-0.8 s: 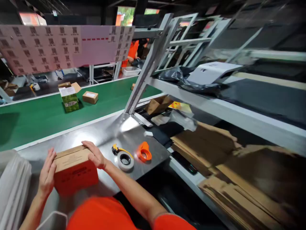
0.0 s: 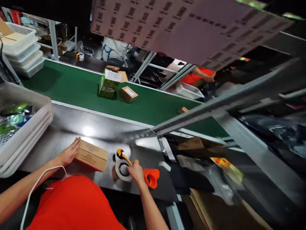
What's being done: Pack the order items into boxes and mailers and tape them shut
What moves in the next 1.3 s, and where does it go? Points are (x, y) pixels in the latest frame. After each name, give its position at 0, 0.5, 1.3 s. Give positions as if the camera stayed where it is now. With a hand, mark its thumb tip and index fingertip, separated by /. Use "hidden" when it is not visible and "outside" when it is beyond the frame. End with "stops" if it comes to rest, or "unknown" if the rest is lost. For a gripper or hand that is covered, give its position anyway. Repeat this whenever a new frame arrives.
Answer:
small printed cardboard box: (91, 157) (87, 162) (81, 165)
yellow tape dispenser with clear tape: (123, 166) (96, 161) (93, 160)
left hand: (76, 151)/(81, 143) (77, 152)/(81, 148) (76, 141)/(75, 146)
right hand: (130, 167)/(130, 161) (107, 166)/(97, 155) (100, 168)/(95, 154)

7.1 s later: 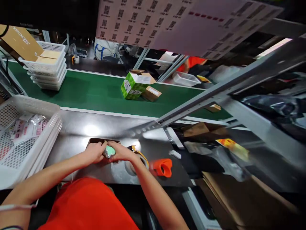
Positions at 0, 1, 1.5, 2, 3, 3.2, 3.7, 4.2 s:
small printed cardboard box: (103, 148) (103, 148) (103, 148) (103, 148) (100, 145) (100, 145) (103, 146) (104, 142)
bunch of green and blue packets: (109, 151) (97, 147) (97, 147) (97, 147) hidden hidden hidden hidden
clear and pink flat packets: (26, 127) (31, 127) (33, 125) (51, 109) (96, 145) (101, 149) (108, 151) hidden
left hand: (103, 156)/(106, 143) (28, 144)/(30, 129) (30, 133)/(30, 134) (35, 121)/(42, 115) (90, 135)/(91, 136) (88, 136)/(89, 135) (104, 151)/(100, 151) (105, 145)/(104, 144)
right hand: (110, 162)/(103, 147) (43, 126)/(31, 122) unknown

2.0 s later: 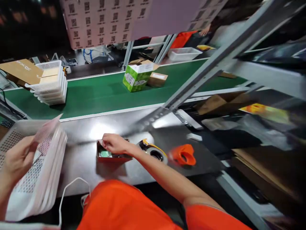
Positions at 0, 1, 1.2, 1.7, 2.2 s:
small printed cardboard box: (113, 153) (109, 149) (109, 149) (112, 149) (112, 145)
clear and pink flat packets: (47, 130) (103, 152) (109, 154) (116, 155) hidden
left hand: (36, 144)/(42, 136) (96, 142)/(98, 142) (94, 143)/(95, 141) (113, 154)/(110, 156) (114, 149)/(112, 147)

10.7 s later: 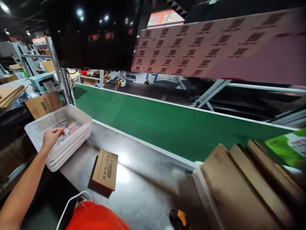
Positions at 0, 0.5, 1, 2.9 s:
white shipping label: (63, 131) (65, 130) (88, 131) (104, 191)
left hand: (65, 127)/(65, 132) (66, 132)/(65, 131) (88, 143)/(94, 139) (106, 175)/(104, 181)

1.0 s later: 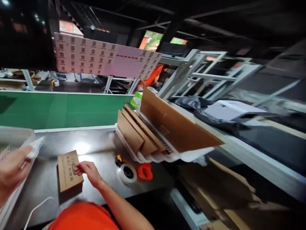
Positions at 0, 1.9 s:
white shipping label: (34, 149) (77, 193)
left hand: (40, 163)/(45, 154) (73, 178)/(73, 185)
right hand: (80, 162)/(77, 165) (74, 180)/(75, 180)

